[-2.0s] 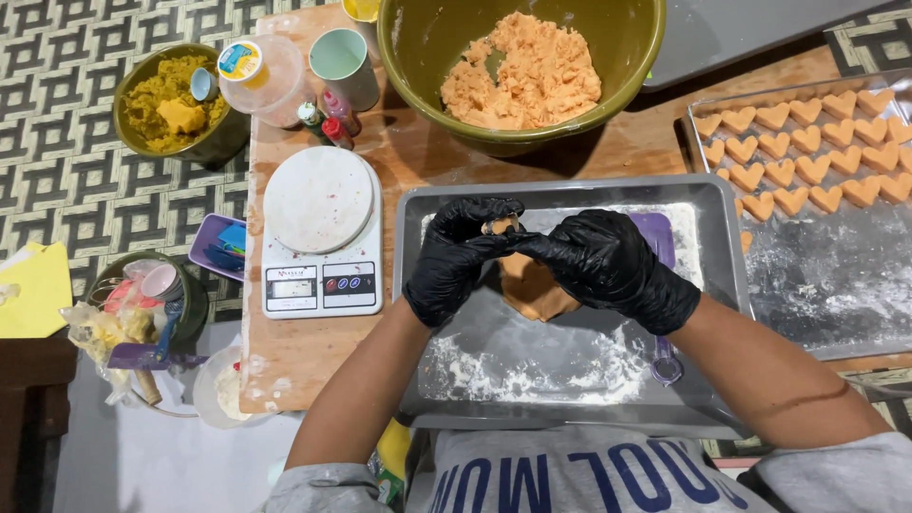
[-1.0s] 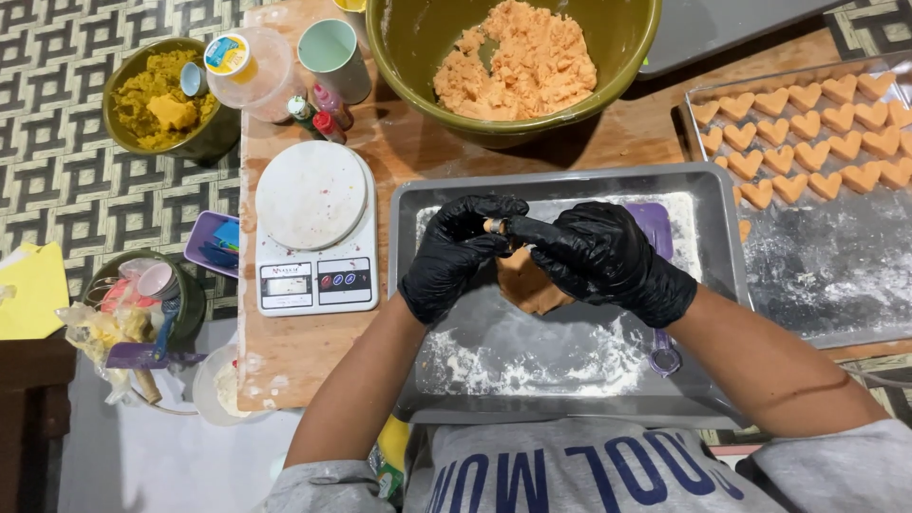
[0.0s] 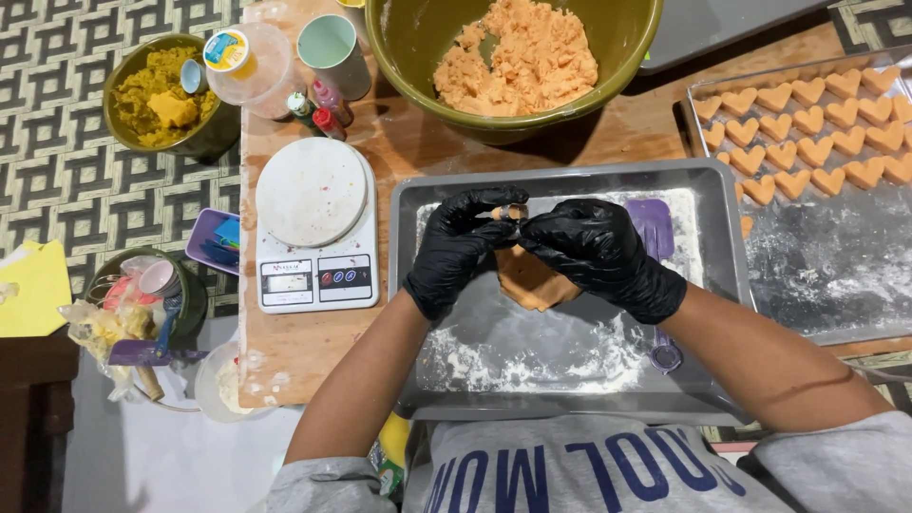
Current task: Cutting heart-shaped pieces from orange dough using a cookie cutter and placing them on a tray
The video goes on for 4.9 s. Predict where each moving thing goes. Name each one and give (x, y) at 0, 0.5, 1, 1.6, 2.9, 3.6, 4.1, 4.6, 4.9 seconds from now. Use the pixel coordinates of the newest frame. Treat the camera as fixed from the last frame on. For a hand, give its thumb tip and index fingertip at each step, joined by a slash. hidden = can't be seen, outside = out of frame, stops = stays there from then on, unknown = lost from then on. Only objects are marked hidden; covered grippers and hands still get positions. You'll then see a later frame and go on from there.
metal heart cookie cutter: (513, 214) (538, 244) stops
heart-shaped orange dough piece: (503, 214) (482, 197) (504, 218) (510, 221) outside (789, 208) stops
left hand: (519, 228)/(510, 195) (479, 195)/(483, 165) (513, 227)/(508, 188) (517, 229)/(507, 180) (503, 211)/(510, 186) (501, 204)/(508, 183) (492, 201)/(500, 180) (490, 208)/(498, 190) (491, 203)/(499, 181)
right hand: (525, 240)/(524, 233) (541, 215)/(549, 202) (538, 211)/(529, 193) (517, 223)/(513, 188) outside (785, 208)/(791, 204) (819, 225)/(822, 209) (775, 226)/(806, 185) (773, 219)/(796, 190)

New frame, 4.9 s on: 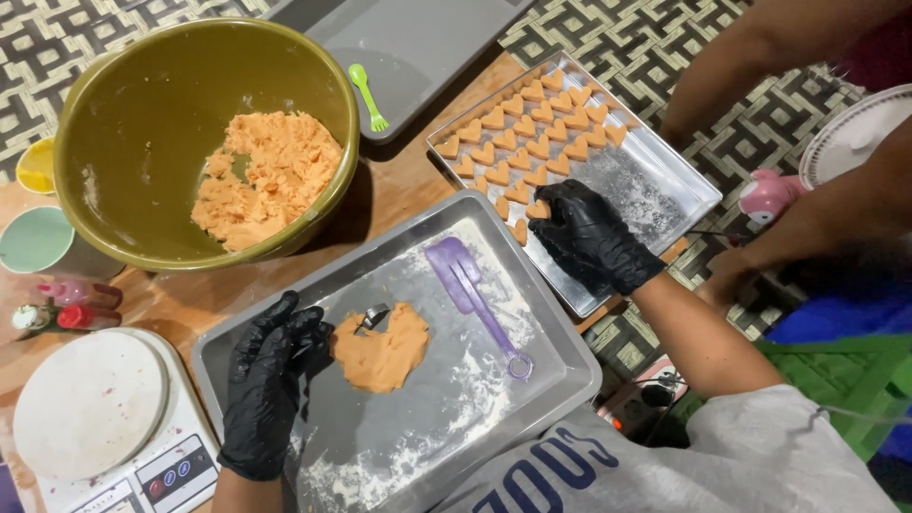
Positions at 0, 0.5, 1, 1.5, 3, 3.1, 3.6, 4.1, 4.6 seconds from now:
heart-shaped orange dough piece: (539, 209) (535, 209) (535, 210) (534, 214) (527, 227) stops
left hand: (286, 327)/(293, 297) (290, 326)/(296, 299) (294, 327)/(300, 297) (290, 326)/(299, 297) (387, 392)/(342, 317) (388, 391)/(344, 315) (390, 375)/(349, 312) (391, 389)/(356, 315) (387, 388)/(344, 320)
right hand: (532, 219)/(536, 190) (532, 221)/(533, 191) (531, 222)/(533, 193) (540, 232)/(533, 190) (368, 306)/(357, 312) (374, 299)/(364, 303) (407, 281)/(406, 273) (370, 314)/(371, 306) (406, 332)/(392, 315)

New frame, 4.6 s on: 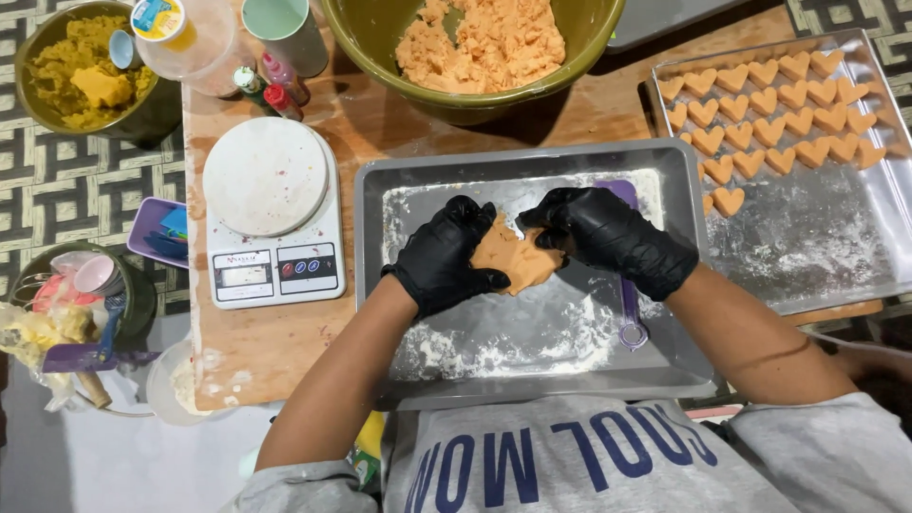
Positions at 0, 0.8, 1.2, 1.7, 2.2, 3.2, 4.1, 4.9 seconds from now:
flattened orange dough slab: (514, 256) (502, 260) (496, 260) (512, 255) (508, 249) (501, 251) (496, 252) (495, 246)
left hand: (509, 287)/(495, 207) (484, 237)/(489, 212) (482, 240)/(490, 215) (494, 306)/(488, 206) (499, 292)/(490, 202) (492, 283)/(479, 189) (478, 220)/(473, 187) (465, 213)/(462, 188)
right hand: (538, 248)/(531, 226) (523, 272)/(510, 235) (514, 278)/(507, 231) (536, 267)/(535, 257) (538, 282)/(539, 244) (492, 324)/(480, 244) (492, 300)/(485, 227) (504, 323)/(485, 235)

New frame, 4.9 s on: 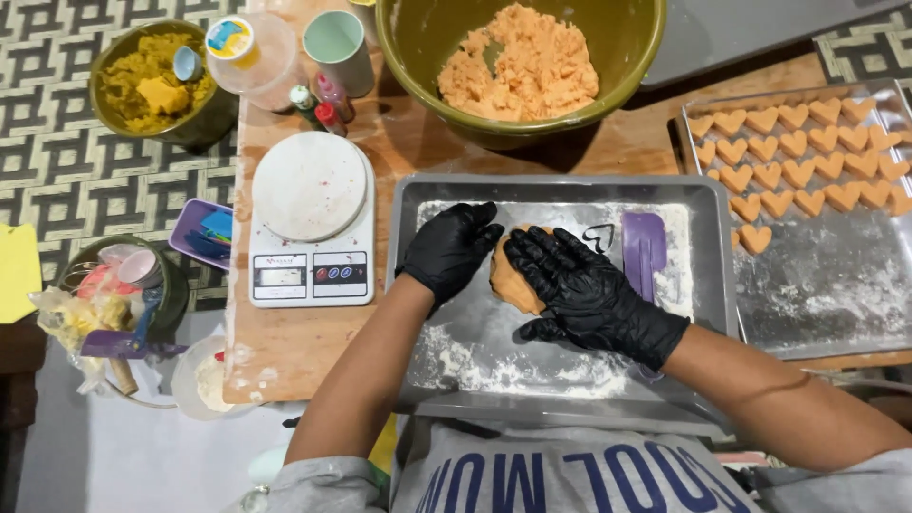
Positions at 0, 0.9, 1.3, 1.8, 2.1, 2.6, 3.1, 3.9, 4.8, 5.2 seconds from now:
metal heart cookie cutter: (598, 238) (598, 238) (598, 238) (598, 238) (594, 236) (596, 238) (560, 255) (538, 238) (557, 233) (545, 261)
left hand: (493, 236)/(492, 213) (483, 231)/(479, 209) (482, 230)/(477, 210) (555, 293)/(563, 237) (562, 322)/(566, 256) (526, 256)/(512, 177) (571, 285)/(560, 248) (525, 238)/(525, 216) (550, 255)/(548, 235) (558, 273)/(559, 223)
right hand: (524, 345)/(512, 258) (521, 340)/(514, 258) (518, 342)/(512, 258) (593, 225)/(600, 195) (594, 214)/(596, 213) (604, 239)/(603, 227) (567, 248)/(563, 243) (539, 272)/(541, 258) (551, 253)/(554, 247) (550, 260)/(547, 253)

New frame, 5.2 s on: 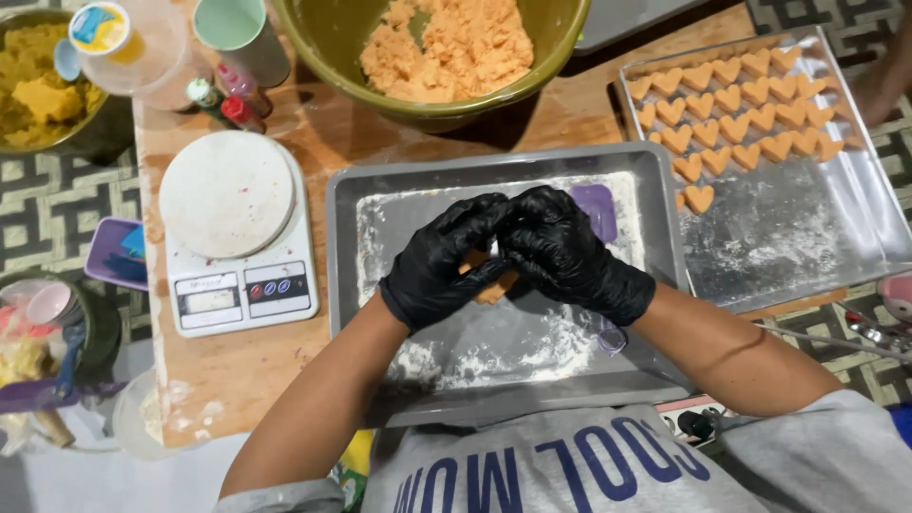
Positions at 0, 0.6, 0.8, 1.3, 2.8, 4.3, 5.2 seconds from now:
metal heart cookie cutter: (496, 245) (497, 240) (505, 228) hidden (531, 192) (546, 188) (557, 181)
left hand: (508, 259)/(503, 205) (514, 247)/(514, 217) (505, 237)/(511, 205) (495, 237)/(505, 206) (541, 321)/(542, 235) (510, 255)/(493, 192) (548, 321)/(545, 241)
right hand: (502, 242)/(499, 234) (530, 229)/(519, 222) (518, 236)/(505, 216) (510, 238)/(512, 212) (530, 197)/(540, 177) (549, 188)/(557, 157) (564, 178)/(576, 143)

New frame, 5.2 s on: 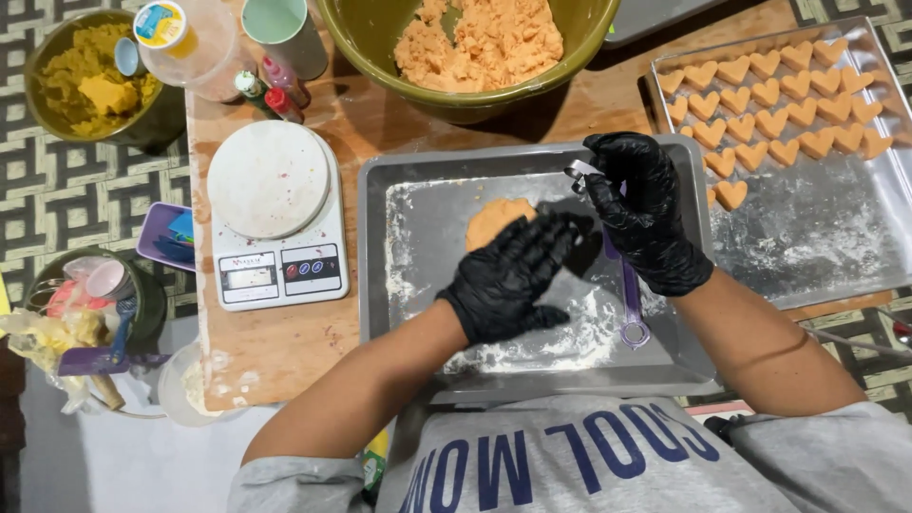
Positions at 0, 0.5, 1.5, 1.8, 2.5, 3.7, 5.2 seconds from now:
metal heart cookie cutter: (581, 174) (583, 173) (575, 186) (560, 203) (532, 237) stops
left hand: (567, 313)/(567, 233) (562, 340)/(570, 252) (510, 243)/(496, 169) (494, 216)/(491, 179) (523, 239)/(529, 218) (518, 230)/(504, 227) (515, 240)/(515, 225)
right hand: (588, 172)/(602, 137) (589, 171)/(604, 135) (550, 197)/(565, 162) (532, 238)/(513, 219) (539, 236)/(538, 221) (548, 231)/(544, 220) (542, 222)/(541, 217)

